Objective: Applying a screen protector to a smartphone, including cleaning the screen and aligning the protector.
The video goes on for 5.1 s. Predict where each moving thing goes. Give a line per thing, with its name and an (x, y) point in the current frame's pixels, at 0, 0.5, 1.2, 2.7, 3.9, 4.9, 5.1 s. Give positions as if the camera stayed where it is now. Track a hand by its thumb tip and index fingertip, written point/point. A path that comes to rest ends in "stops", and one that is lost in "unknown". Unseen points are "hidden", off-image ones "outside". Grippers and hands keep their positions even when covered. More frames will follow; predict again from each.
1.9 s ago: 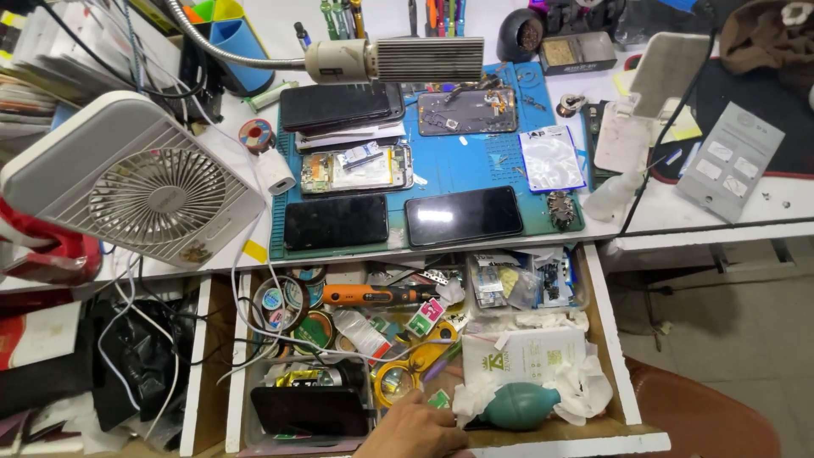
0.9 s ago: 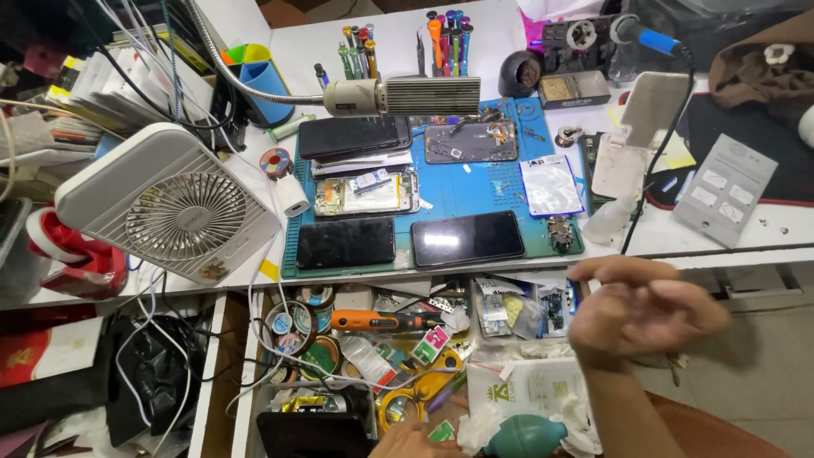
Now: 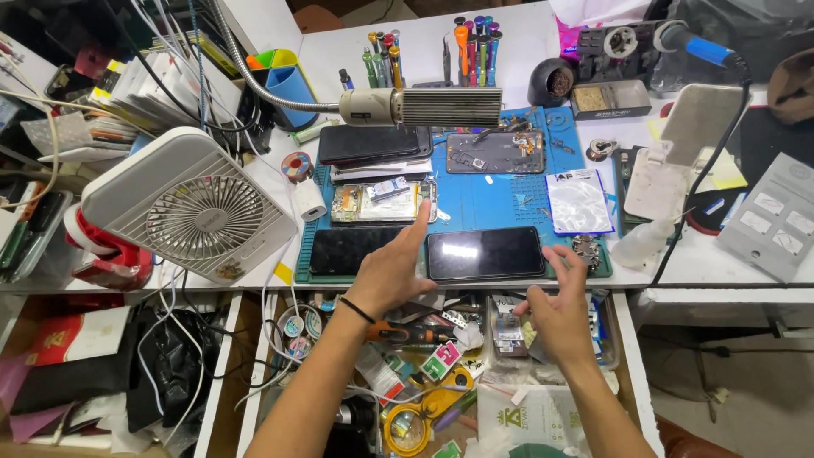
black smartphone with light frame: (485, 253) (482, 253) (483, 255) (482, 251) (480, 255) (505, 302) (511, 302)
left hand: (431, 292)/(429, 203) (427, 287)/(426, 197) (426, 283)/(420, 205) (427, 280)/(419, 203) (428, 290)/(428, 211) (503, 372)/(491, 316) (510, 378)/(493, 316)
right hand: (537, 296)/(558, 249) (542, 299)/(565, 255) (543, 298)/(567, 256) (537, 299)/(562, 253) (532, 300)/(559, 257) (527, 300)/(520, 249) (535, 303)/(517, 252)

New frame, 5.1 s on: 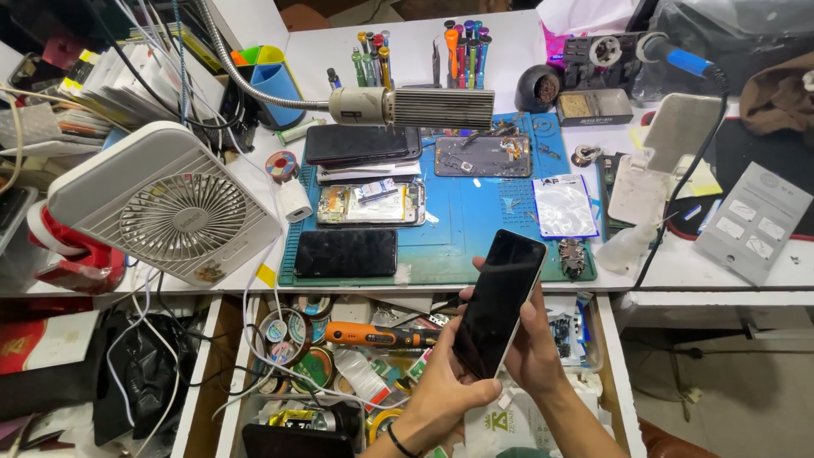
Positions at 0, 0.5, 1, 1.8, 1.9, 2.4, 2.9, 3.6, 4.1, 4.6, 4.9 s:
black smartphone with light frame: (499, 304) (511, 306) (501, 332) (500, 342) (499, 342) (487, 354) (493, 355) (489, 357) (489, 354) (490, 342) (502, 321)
left hand: (498, 380)/(480, 318) (502, 393)/(483, 331) (459, 349)/(442, 292) (468, 365)/(450, 285) (467, 363)/(448, 284) (441, 321)/(442, 274) (447, 311)/(458, 277) (444, 305)/(458, 280) (445, 291)/(459, 264) (448, 300)/(420, 247) (457, 363)/(416, 302)
right hand: (523, 304)/(505, 254) (553, 282)/(477, 266) (535, 331)/(478, 311) (532, 343)/(463, 330) (531, 342)/(470, 330) (521, 361)/(456, 343) (522, 358)/(449, 330) (518, 363)/(449, 335) (519, 361)/(450, 333) (526, 331)/(475, 317) (531, 291)/(458, 281)

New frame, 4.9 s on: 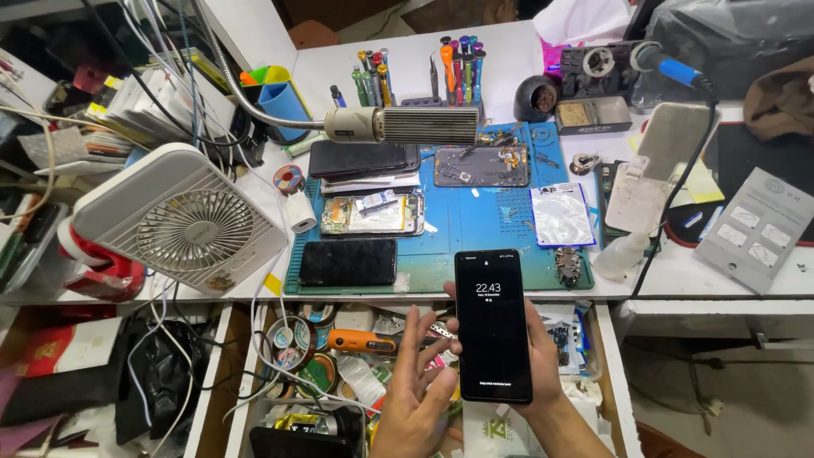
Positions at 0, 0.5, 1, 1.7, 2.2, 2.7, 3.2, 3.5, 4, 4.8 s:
black smartphone with light frame: (492, 324) (493, 316) (487, 312) (469, 268) stops
left hand: (447, 363)/(411, 306) (460, 396)/(420, 326) (516, 373)/(455, 283) (433, 299)/(481, 232) (477, 297)/(503, 231) (484, 296)/(517, 233) (491, 291)/(519, 263) (492, 295)/(523, 268) (492, 297)/(526, 271) (459, 305)/(499, 233)
right hand: (521, 295)/(451, 286) (563, 299)/(477, 276) (558, 310)/(475, 280) (500, 287)/(473, 298) (479, 308)/(469, 331) (467, 323)/(461, 337) (476, 316)/(472, 337) (477, 313)/(476, 336) (468, 317)/(469, 339) (519, 298)/(519, 308)

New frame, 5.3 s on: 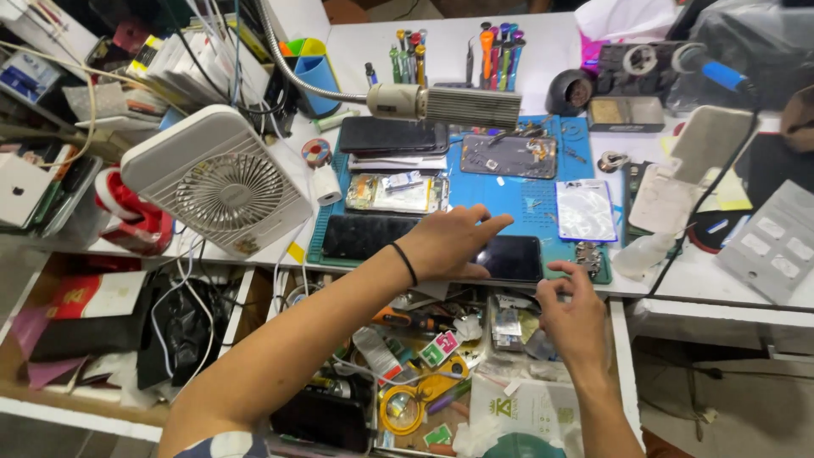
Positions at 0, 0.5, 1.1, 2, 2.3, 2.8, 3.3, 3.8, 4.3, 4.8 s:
silver and yellow glue tube: hidden hidden hidden hidden (410, 366) (429, 327) (462, 353) (503, 348) (539, 334) (519, 357)
small white glue cap: hidden hidden hidden hidden hidden (392, 316) (417, 334) (446, 280) (466, 241) (481, 212)
yellow folding magnifier: (421, 396) (421, 396) (421, 396) (421, 396) (438, 394) (442, 371) stops
left hand: (477, 276)/(505, 217) (310, 400)/(317, 385) (392, 362)/(391, 365) (440, 376)/(415, 374) (420, 356)/(408, 353) (407, 321)/(398, 315) (440, 343)/(434, 332) (420, 288)/(391, 305) (501, 210)/(490, 205) (512, 338)/(518, 320)
right hand: (544, 284)/(546, 269) (428, 372)/(419, 355) (517, 438)/(516, 422) (499, 429)/(480, 371) (525, 371)/(513, 333) (417, 370)/(414, 318) (444, 369)/(444, 369) (488, 361)/(475, 350) (534, 334)/(510, 319) (513, 364)/(489, 323)

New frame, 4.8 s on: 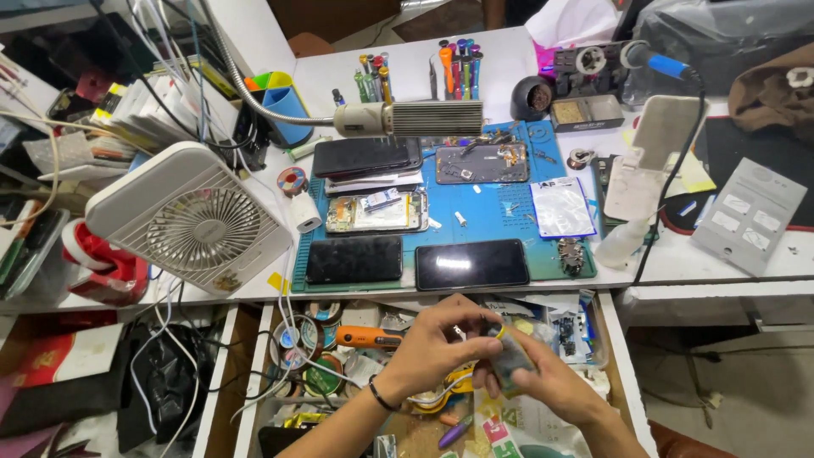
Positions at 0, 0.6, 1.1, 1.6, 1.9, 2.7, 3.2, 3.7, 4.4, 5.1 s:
black smartphone with light frame: (472, 265) (475, 263) (474, 264) (476, 263) (474, 262) (517, 308) (511, 321) (507, 327) (504, 328) (518, 309)
silver and yellow glue tube: (510, 359) (581, 301) (572, 310) (549, 325) (554, 332) (553, 335) (545, 340) (543, 344) (541, 343) (546, 333)
left hand: (499, 340)/(503, 321) (483, 296)/(482, 235) (465, 298)/(474, 235) (480, 296)/(493, 232) (481, 299)/(484, 243) (555, 309)/(523, 272) (529, 302)/(547, 250) (524, 301)/(544, 261) (535, 294)/(536, 260) (535, 313)/(515, 240)
right hand: (505, 367)/(478, 329) (586, 299)/(563, 287) (572, 313)/(575, 298) (579, 303)/(549, 299) (600, 297)/(550, 304) (538, 324)/(513, 288) (529, 337)/(507, 305) (527, 339)/(502, 307) (526, 338)/(492, 307) (522, 329)/(517, 283)

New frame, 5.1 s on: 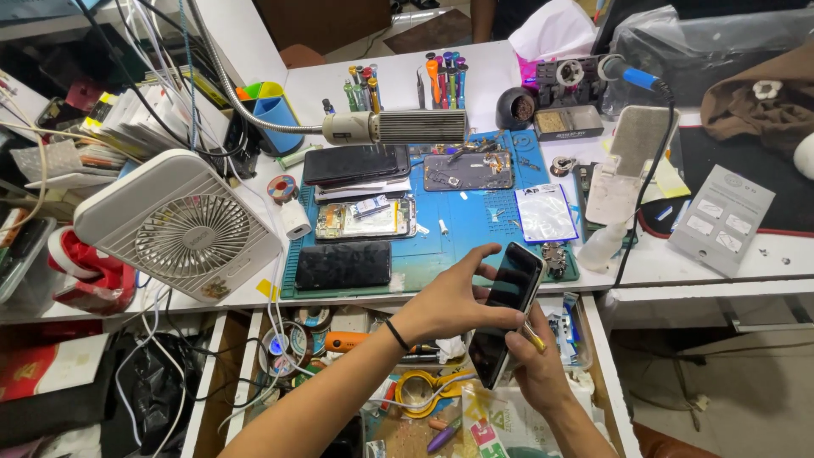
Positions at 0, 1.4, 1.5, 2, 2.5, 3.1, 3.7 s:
black smartphone with light frame: (506, 314) (501, 312) (500, 312) (488, 279) (463, 280) (465, 277) (457, 268)
silver and yellow glue tube: (533, 337) (532, 341) (531, 341) (522, 321) (581, 332) (593, 326) (591, 325)
left hand: (520, 316)/(502, 246) (509, 332)/(503, 275) (508, 334)/(503, 275) (494, 311)/(490, 240) (474, 312)/(470, 265) (481, 308)/(476, 259) (442, 290)/(443, 221)
right hand: (510, 333)/(505, 289) (502, 339)/(505, 290) (501, 341)/(505, 290) (491, 321)/(497, 280) (590, 324)/(582, 289) (605, 318)/(583, 301) (605, 314)/(581, 299)

